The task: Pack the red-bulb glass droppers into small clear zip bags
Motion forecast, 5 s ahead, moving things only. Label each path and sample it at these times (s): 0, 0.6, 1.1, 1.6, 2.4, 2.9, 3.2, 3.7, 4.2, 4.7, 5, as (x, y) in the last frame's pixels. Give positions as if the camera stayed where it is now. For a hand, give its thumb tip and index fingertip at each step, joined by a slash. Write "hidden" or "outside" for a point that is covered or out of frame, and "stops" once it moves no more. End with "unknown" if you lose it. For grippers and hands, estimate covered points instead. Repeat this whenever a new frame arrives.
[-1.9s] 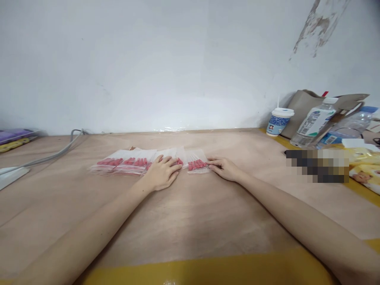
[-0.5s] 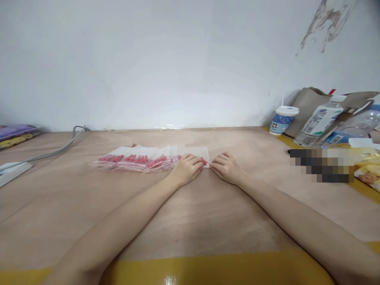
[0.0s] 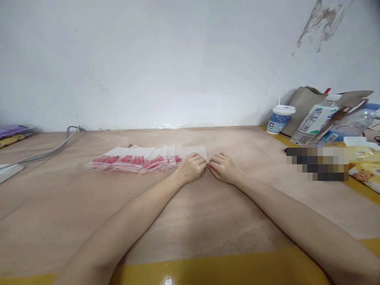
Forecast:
clear zip bag of red-bulb droppers: (195, 154) (201, 157) (200, 157) (229, 153) (236, 154) stops
clear zip bag of red-bulb droppers: (175, 156) (175, 156) (175, 156) (178, 156) (194, 158) (195, 158) (195, 157) (194, 156) (195, 158) stops
left hand: (206, 164)/(203, 168) (193, 164)/(191, 168) (192, 167)/(191, 157) (185, 162)/(184, 168) (192, 169)/(197, 164) (193, 169)/(199, 164) (193, 169)/(198, 164) (205, 166)/(204, 169) (195, 168)/(195, 169) (187, 167)/(184, 170) (189, 175)/(189, 158)
right hand: (209, 165)/(208, 168) (216, 164)/(216, 167) (204, 174)/(198, 157) (229, 163)/(228, 158) (208, 165)/(207, 166) (210, 162)/(209, 166) (211, 162)/(210, 166) (208, 165)/(207, 167) (211, 164)/(210, 167) (211, 164)/(210, 166) (209, 163)/(207, 165)

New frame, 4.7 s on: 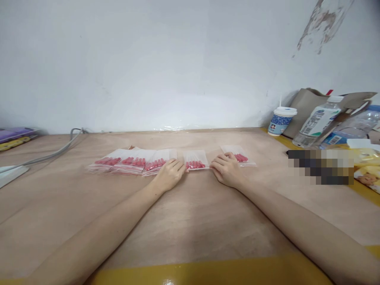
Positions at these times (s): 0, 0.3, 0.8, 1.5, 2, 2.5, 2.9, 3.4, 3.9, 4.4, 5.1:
clear zip bag of red-bulb droppers: (196, 161) (197, 161) (237, 151) (238, 154) stops
clear zip bag of red-bulb droppers: (158, 160) (158, 160) (162, 160) (184, 160) (191, 162) (191, 162) (190, 161) (190, 161) (190, 161) (192, 162) (194, 163)
left hand: (188, 169)/(185, 172) (190, 178)/(189, 160) (175, 171)/(176, 162) (196, 172)/(197, 162) (191, 179)/(195, 170) (192, 178)/(196, 167) (195, 175)/(198, 169) (200, 171)/(199, 171) (201, 171)/(199, 174) (193, 171)/(192, 173) (189, 174)/(187, 170)
right hand: (212, 166)/(211, 168) (210, 165)/(208, 167) (253, 154)/(249, 151) (203, 168)/(198, 167) (209, 172)/(202, 166) (206, 169)/(204, 171) (206, 168)/(205, 171) (206, 169)/(205, 172) (203, 171)/(203, 172) (209, 169)/(207, 173) (206, 169)/(202, 170)

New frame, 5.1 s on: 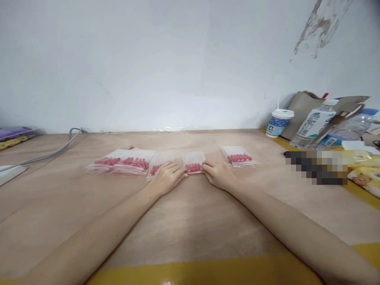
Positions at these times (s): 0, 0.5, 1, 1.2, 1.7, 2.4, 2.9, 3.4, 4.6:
clear zip bag of red-bulb droppers: (194, 163) (235, 152) (235, 154) (235, 154) (235, 154) (235, 154) (235, 154) (235, 154) (240, 154)
clear zip bag of red-bulb droppers: (160, 164) (163, 165) (193, 161) (192, 161) (191, 160) (189, 158) (190, 160) (190, 161) (215, 158)
left hand: (188, 174)/(186, 171) (171, 175)/(171, 168) (195, 173)/(199, 161) (188, 174)/(194, 168) (189, 173)/(194, 167) (199, 168)/(200, 170) (197, 168)/(196, 170) (183, 169)/(182, 171) unknown
right hand: (205, 169)/(201, 171) (250, 158)/(245, 157) (201, 173)/(197, 169) (203, 170)/(200, 168) (205, 168)/(204, 169) (202, 167)/(204, 169) (204, 167)/(205, 169) (204, 167)/(205, 170) (223, 163)/(220, 163)

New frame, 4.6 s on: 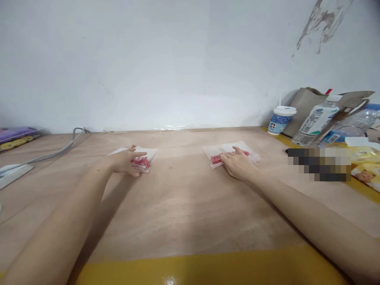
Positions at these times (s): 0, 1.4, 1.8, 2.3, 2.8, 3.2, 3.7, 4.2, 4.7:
clear zip bag of red-bulb droppers: hidden (189, 161) (188, 160) (190, 161) (190, 161) (190, 161) (221, 150) (223, 152) (223, 152)
clear zip bag of red-bulb droppers: hidden (142, 160) (142, 160) (142, 160) (142, 160) (142, 160) (144, 160) (186, 165) (188, 163)
right hand: (225, 161)/(222, 161) (204, 168)/(203, 170) (202, 169)/(202, 170) (204, 168)/(206, 171) (205, 167)/(207, 172) (200, 168)/(198, 168) (234, 151)/(231, 155) (202, 180)/(201, 171) (203, 172)/(201, 173)

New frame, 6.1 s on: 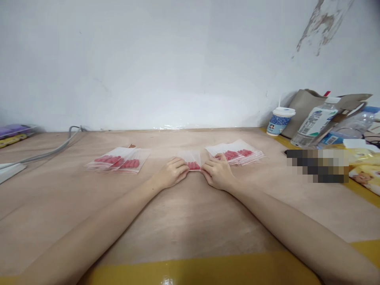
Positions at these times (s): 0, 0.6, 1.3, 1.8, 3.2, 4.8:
clear zip bag of red-bulb droppers: (190, 162) (188, 162) (212, 146) (222, 154) stops
clear zip bag of red-bulb droppers: (135, 160) (135, 160) (136, 158) (179, 161) (187, 162) (187, 163)
left hand: (189, 170)/(189, 172) (178, 170)/(175, 175) (154, 163)/(143, 168) (186, 164)/(182, 156) (190, 175)/(193, 167) (180, 177)/(183, 167)
right hand: (203, 169)/(204, 172) (203, 169)/(202, 170) (228, 152)/(222, 147) (229, 164)/(228, 164) (202, 169)/(201, 170) (200, 170)/(196, 169)

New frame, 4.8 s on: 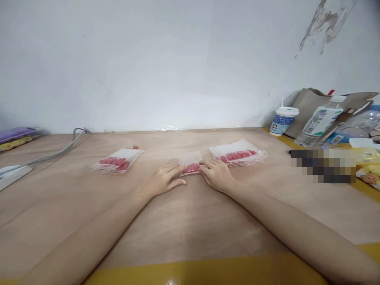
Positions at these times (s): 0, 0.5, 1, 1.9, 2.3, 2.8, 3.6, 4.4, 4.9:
clear zip bag of red-bulb droppers: (191, 164) (224, 145) (228, 151) stops
clear zip bag of red-bulb droppers: (117, 158) (138, 160) (158, 162) (188, 164) (187, 164) (189, 164) (193, 167) (186, 175) (186, 174)
right hand: (203, 170)/(200, 170) (237, 149)/(236, 149) (222, 172)/(221, 171) (198, 173)/(193, 169) (200, 175)/(194, 173) (197, 168)/(194, 168) (204, 168)/(207, 172) (200, 173)/(196, 173) (199, 169)/(196, 166)

